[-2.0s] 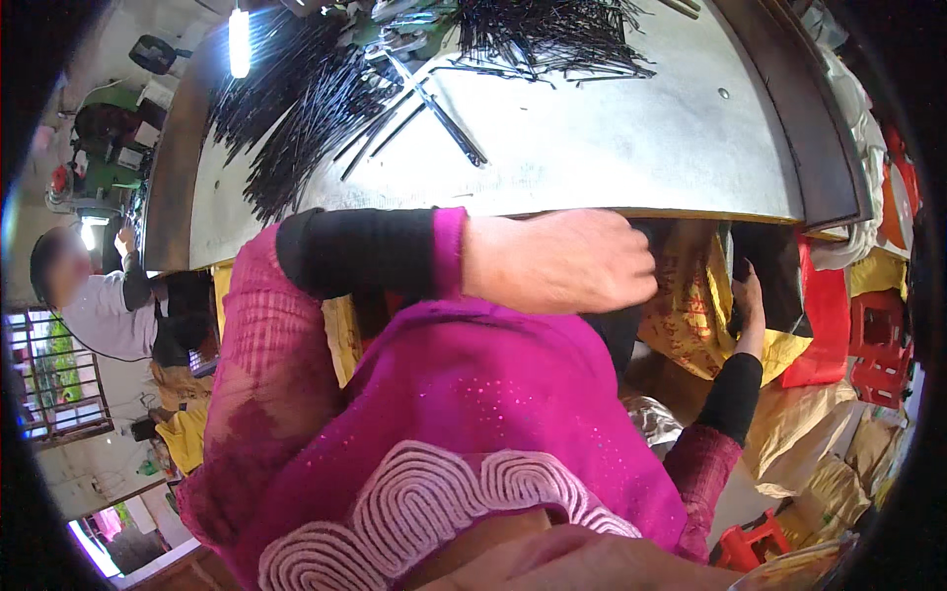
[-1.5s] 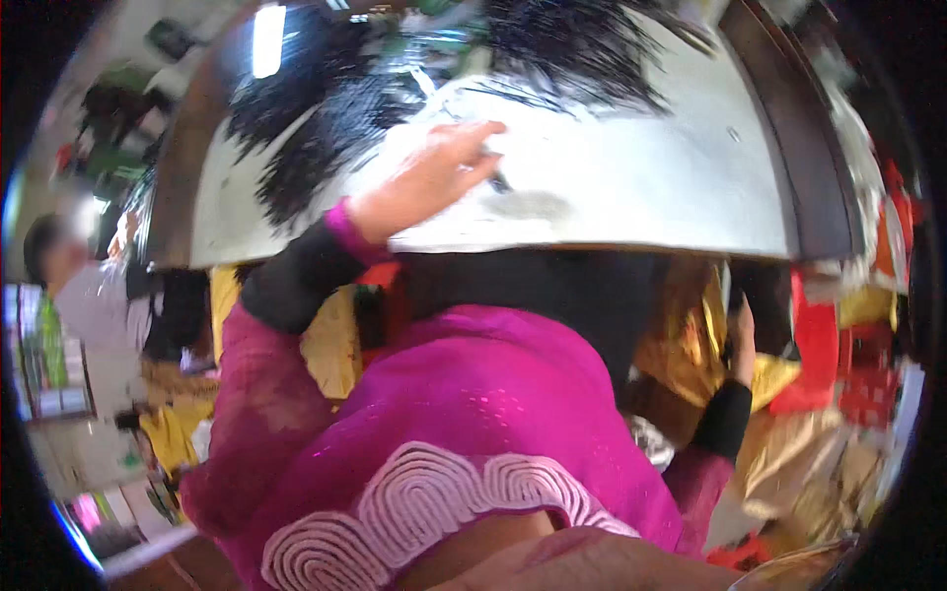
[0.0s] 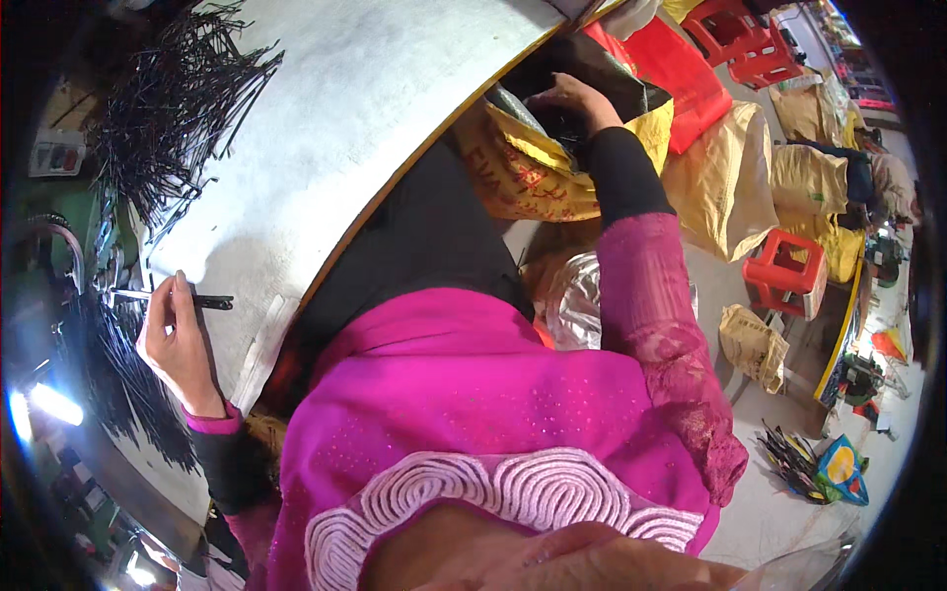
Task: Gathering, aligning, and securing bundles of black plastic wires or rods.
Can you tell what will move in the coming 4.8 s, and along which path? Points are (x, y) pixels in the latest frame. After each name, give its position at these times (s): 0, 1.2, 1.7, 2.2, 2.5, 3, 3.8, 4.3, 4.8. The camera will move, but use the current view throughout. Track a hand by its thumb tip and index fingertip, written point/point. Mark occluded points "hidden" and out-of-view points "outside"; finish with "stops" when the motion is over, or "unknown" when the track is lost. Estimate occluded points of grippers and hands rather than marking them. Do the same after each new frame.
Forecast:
right hand: (538, 98)/(544, 82) (528, 108)/(543, 90) (529, 106)/(535, 108) (534, 118)/(534, 101) (549, 108)/(556, 99) (521, 96)/(522, 94) (539, 97)/(541, 97) (576, 94)/(575, 91) (553, 91)/(563, 81)

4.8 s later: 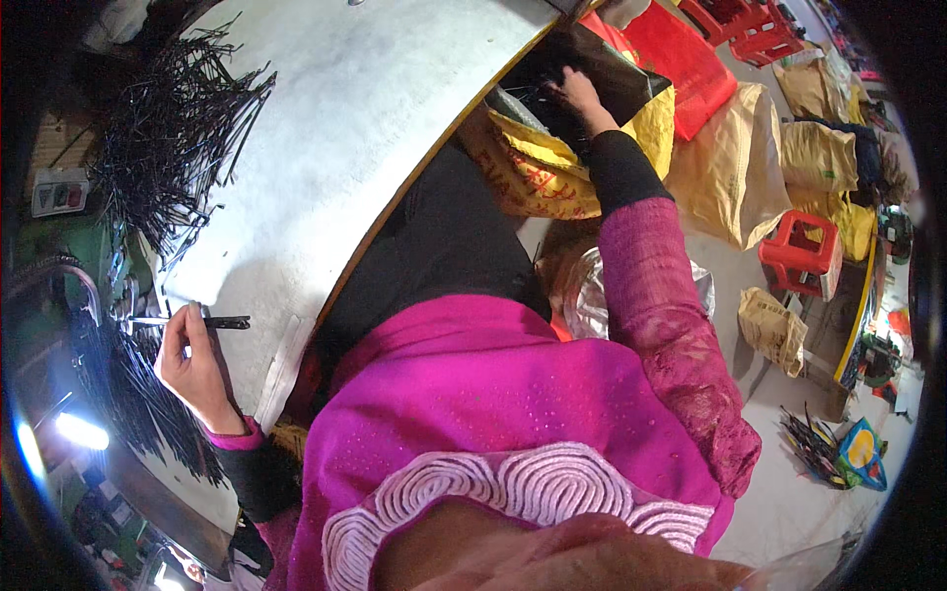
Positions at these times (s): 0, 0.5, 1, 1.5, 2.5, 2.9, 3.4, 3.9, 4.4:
right hand: (554, 84)/(563, 72) (533, 83)/(545, 85) (539, 86)/(550, 87) (531, 84)/(548, 83) (549, 73)/(552, 73) (550, 63)/(544, 60) (537, 85)/(543, 85) (547, 83)/(547, 84) (528, 83)/(530, 82)

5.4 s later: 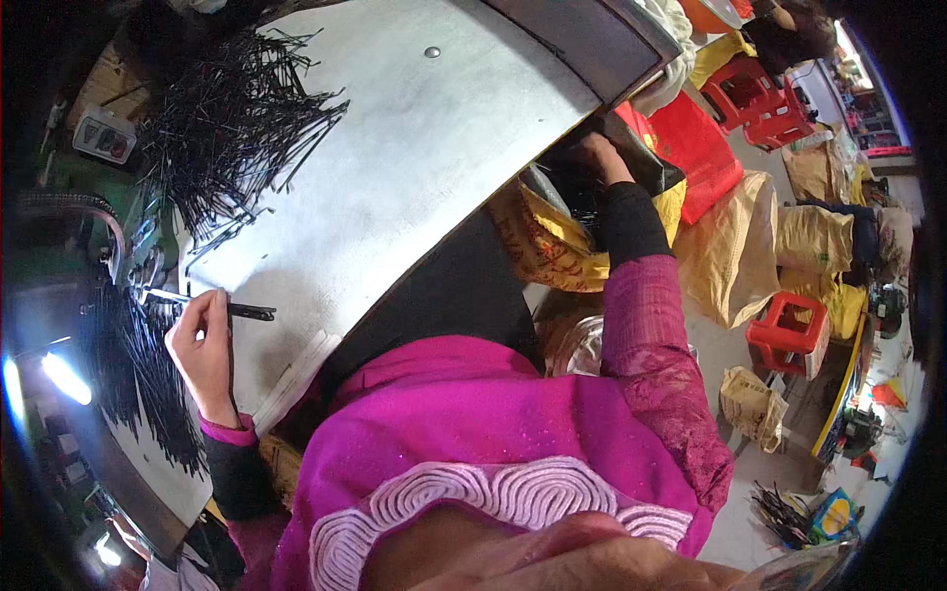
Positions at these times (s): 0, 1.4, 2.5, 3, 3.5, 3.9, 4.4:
long black folding rib: (210, 304) (202, 314) (164, 414) (157, 449) (177, 428) (187, 417) (197, 405)
bundle of black rods: hidden (671, 196) (278, 198) (198, 309) (209, 306) stops
left hand: (216, 299)/(214, 297) (178, 363)/(167, 349) (157, 414)/(144, 396) (145, 449)/(130, 438) (165, 424)/(152, 412) (177, 412)/(165, 401) (189, 402)/(176, 385)
right hand: (568, 152)/(573, 145) (641, 176)/(627, 148) (335, 222)/(284, 195) (213, 309)/(186, 292) (236, 308)/(191, 282) (237, 291)/(204, 277) (242, 326)/(189, 291)

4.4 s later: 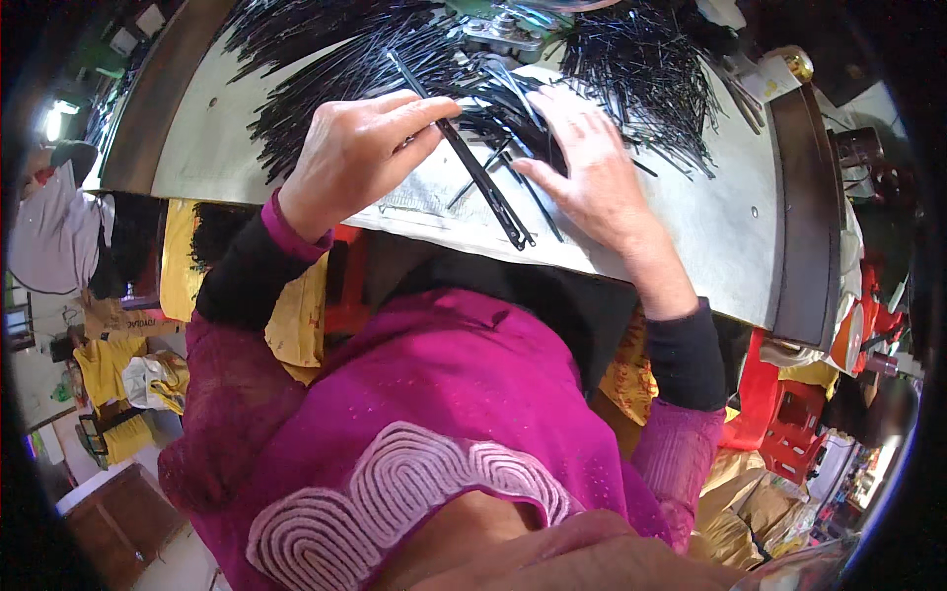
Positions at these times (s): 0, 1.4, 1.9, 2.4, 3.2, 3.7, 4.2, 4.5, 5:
long black folding rib: (459, 146) (498, 136) (504, 128) (504, 120) (490, 107) (493, 106) (499, 108) (491, 104) (490, 104)
bundle of black rods: (515, 124) (557, 122) stops
left hand: (428, 130)/(450, 107) (480, 102)/(502, 87) (490, 97)/(506, 82) (489, 95)/(502, 79) (479, 88)/(486, 70) (479, 84)/(490, 65) (480, 84)/(495, 63) (472, 80)/(486, 60) (472, 80)/(486, 61)
right hand: (526, 163)/(543, 96) (705, 358)/(713, 356) (680, 339)/(689, 327) (693, 348)/(697, 341) (668, 362)/(673, 357) (668, 358)/(674, 345) (668, 365)/(677, 346) (675, 362)/(680, 354) (683, 361)/(704, 359)

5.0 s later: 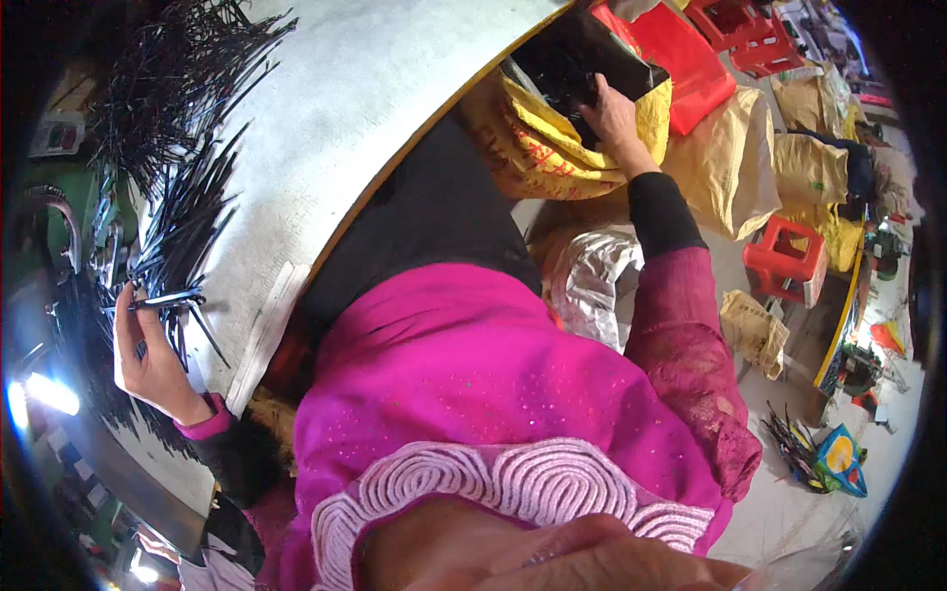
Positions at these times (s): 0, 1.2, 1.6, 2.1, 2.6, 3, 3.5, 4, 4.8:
long black folding rib: (152, 303) (149, 325) (141, 344) (152, 388) (156, 390) (149, 376) (153, 349) (186, 322) (197, 188)
bundle of black rods: (580, 98) (670, 50) (697, 7) (198, 262) (179, 283) (189, 303) (183, 289) (186, 300) (186, 300)
pile of long thin black ribs: (115, 366) (115, 366) (115, 366) (115, 366) (115, 366) (115, 366) (115, 366) (115, 366) (139, 421)
left hand: (139, 303)/(125, 285) (133, 344)/(116, 329) (129, 360)/(112, 347) (141, 406)/(124, 394) (146, 403)/(127, 394) (142, 386)/(119, 378) (152, 359)/(132, 346) (183, 337)/(164, 324) (165, 373)/(126, 371)
right hand: (578, 105)/(592, 82) (648, 47)/(669, 43) (656, 7)/outside (225, 240)/(178, 233) (209, 288)/(139, 271) (243, 322)/(157, 304) (191, 276)/(149, 270) (130, 320)/(147, 310) (132, 198)/(145, 197)

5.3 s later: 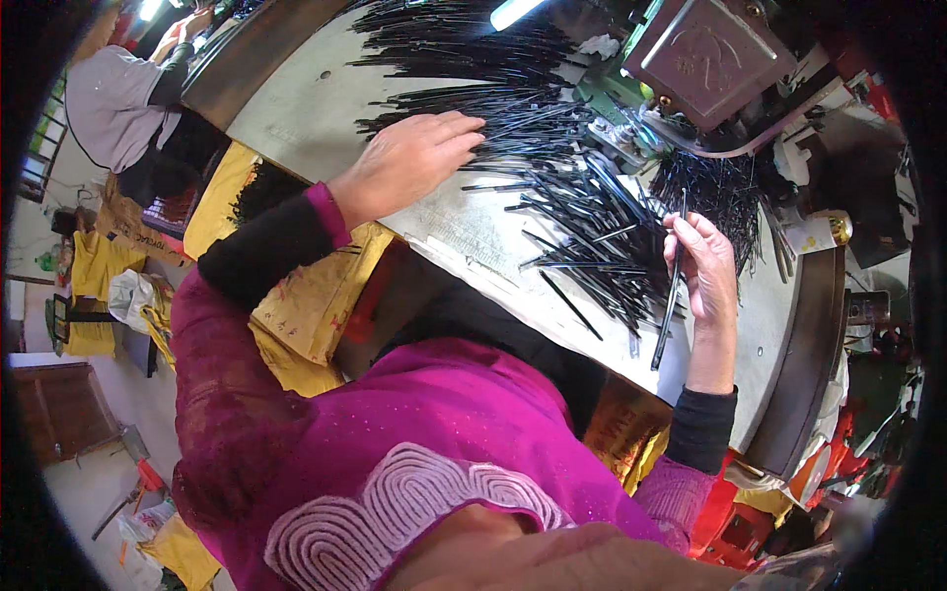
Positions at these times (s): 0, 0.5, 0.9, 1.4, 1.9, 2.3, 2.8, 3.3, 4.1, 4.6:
pile of long thin black ribs: (476, 127) (480, 130) (479, 131) (480, 132) (479, 131) (477, 137) (481, 138) (488, 137) (495, 169) (480, 186)
left hand: (456, 156)/(476, 138) (420, 133)/(437, 105) (478, 190)/(489, 126) (475, 159)/(480, 133) (484, 147)/(476, 138) (500, 149)/(500, 105) (491, 137)/(492, 124) (504, 143)/(505, 121) (498, 185)/(499, 139) (511, 186)/(503, 128)

